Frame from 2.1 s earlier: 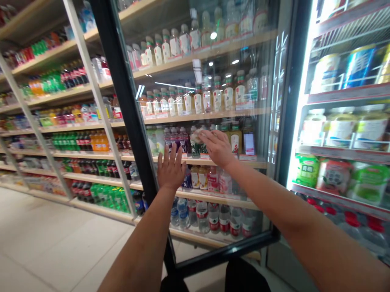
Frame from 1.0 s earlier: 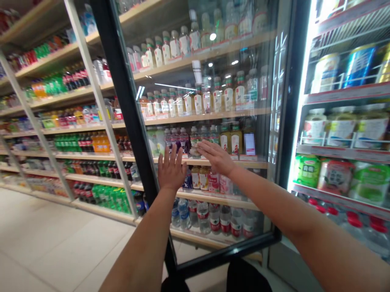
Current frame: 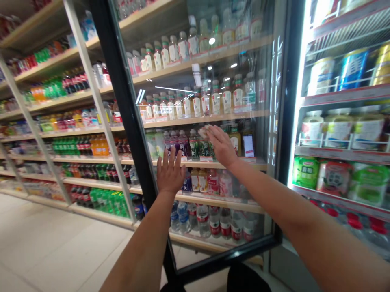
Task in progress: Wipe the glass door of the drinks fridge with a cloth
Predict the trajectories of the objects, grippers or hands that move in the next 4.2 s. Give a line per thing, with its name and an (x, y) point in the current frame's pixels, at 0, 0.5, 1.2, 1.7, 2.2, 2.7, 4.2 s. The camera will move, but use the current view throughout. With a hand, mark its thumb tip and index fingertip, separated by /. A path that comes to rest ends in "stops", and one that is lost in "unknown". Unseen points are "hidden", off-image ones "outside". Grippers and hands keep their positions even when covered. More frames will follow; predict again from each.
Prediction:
small white cloth: (205, 133) (208, 134) (214, 131) (212, 135) (207, 144) (197, 155) (202, 138)
right hand: (213, 145)/(202, 136) (216, 144)/(206, 134) (222, 143)/(212, 133) (221, 147)/(210, 137) (217, 151)/(207, 141) (208, 157)/(196, 150) (211, 151)/(200, 143)

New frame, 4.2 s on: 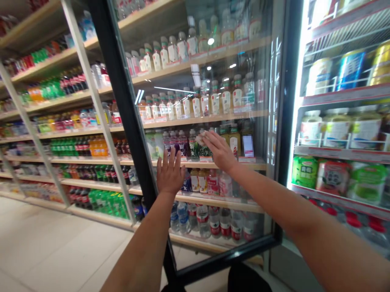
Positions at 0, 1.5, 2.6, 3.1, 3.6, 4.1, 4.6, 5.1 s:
small white cloth: (202, 139) (193, 158) (201, 150) (199, 156) (188, 149) (198, 128) (182, 127) (184, 137)
right hand: (210, 152)/(199, 143) (204, 164)/(191, 158) (211, 157)/(201, 148) (208, 160)/(197, 153) (200, 155)/(187, 148) (207, 142)/(195, 129) (196, 136)/(183, 126) (202, 140)/(187, 130)

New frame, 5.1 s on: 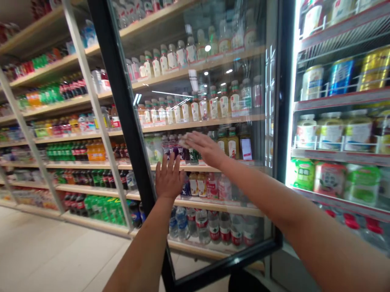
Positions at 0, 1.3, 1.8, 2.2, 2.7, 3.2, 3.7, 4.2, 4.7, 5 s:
small white cloth: (184, 141) (257, 142) (228, 166) (214, 173) (191, 186) (202, 188) (181, 194) (186, 187) (190, 186) (202, 196)
left hand: (183, 170)/(180, 155) (183, 169)/(179, 155) (183, 170)/(180, 155) (183, 186)/(179, 174) (188, 196)/(187, 186) (194, 199)/(201, 190) (184, 205)/(184, 195) (185, 200)/(189, 190) (189, 195)/(198, 184) (198, 198)/(205, 188)
right hand: (202, 144)/(187, 134) (255, 156)/(252, 142) (237, 173)/(229, 163) (225, 179)/(216, 171) (201, 195)/(191, 187) (214, 185)/(215, 171) (219, 180)/(220, 167) stops

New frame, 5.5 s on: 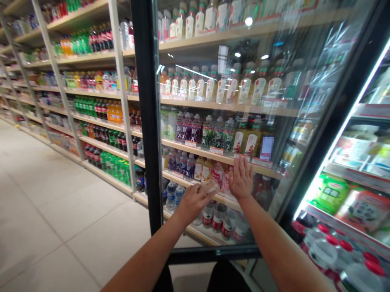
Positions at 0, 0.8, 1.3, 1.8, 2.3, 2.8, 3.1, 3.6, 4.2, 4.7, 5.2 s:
small white cloth: (210, 188) (187, 175) (184, 175) (200, 174) (211, 175) (197, 154) (196, 161) (187, 142) (180, 141) (181, 157) (186, 164)
left hand: (207, 191)/(217, 186) (185, 185)/(197, 177) (181, 185)/(194, 175) (197, 186)/(208, 178) (209, 184)/(218, 178) (198, 163)/(208, 156) (195, 170)/(206, 164) (185, 155)/(197, 146) (180, 155)/(191, 145) (179, 172)/(190, 162) (184, 175)/(196, 166)
right hand: (230, 171)/(236, 159) (231, 172)/(236, 159) (231, 172)/(235, 159) (230, 172)/(236, 159) (231, 172)/(235, 159) (231, 172)/(234, 158) (233, 168)/(236, 154) (234, 159)/(241, 144) stops

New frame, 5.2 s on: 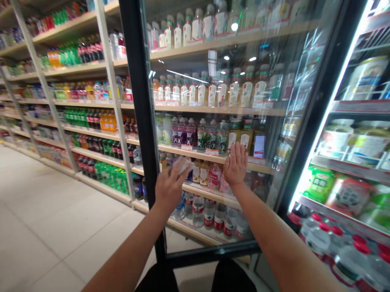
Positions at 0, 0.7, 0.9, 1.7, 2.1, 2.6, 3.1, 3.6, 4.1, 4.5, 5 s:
small white cloth: (183, 167) (197, 187) (185, 161) (198, 187) (199, 191) (202, 185) (207, 178) (205, 177) (207, 186) (197, 186) (193, 191)
left hand: (182, 178)/(193, 168) (194, 192)/(205, 186) (183, 173)/(194, 163) (193, 191)/(205, 186) (194, 195)/(206, 189) (199, 189)/(209, 182) (203, 183)/(213, 178) (202, 186)/(212, 180) (203, 194)/(212, 189) (197, 190)/(199, 184) (191, 192)/(195, 181)

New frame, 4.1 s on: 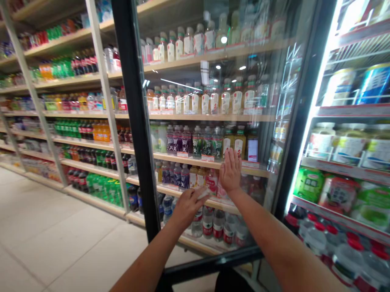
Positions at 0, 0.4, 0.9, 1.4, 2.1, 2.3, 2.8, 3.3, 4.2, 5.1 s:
small white cloth: (204, 193) (194, 194) (190, 199) (207, 190) (205, 168) (198, 176) (198, 166) (208, 175) (206, 175) (192, 172)
left hand: (200, 202)/(209, 196) (193, 198)/(196, 192) (188, 201)/(191, 189) (184, 184)/(182, 171) stops
right hand: (224, 165)/(226, 151) (203, 208)/(193, 196) (198, 208)/(194, 203) (211, 197)/(204, 189) (209, 179)/(202, 169) (203, 181)/(194, 172) (203, 173)/(193, 164) (212, 187)/(203, 179) (209, 185)/(200, 178) (199, 173)/(189, 166)

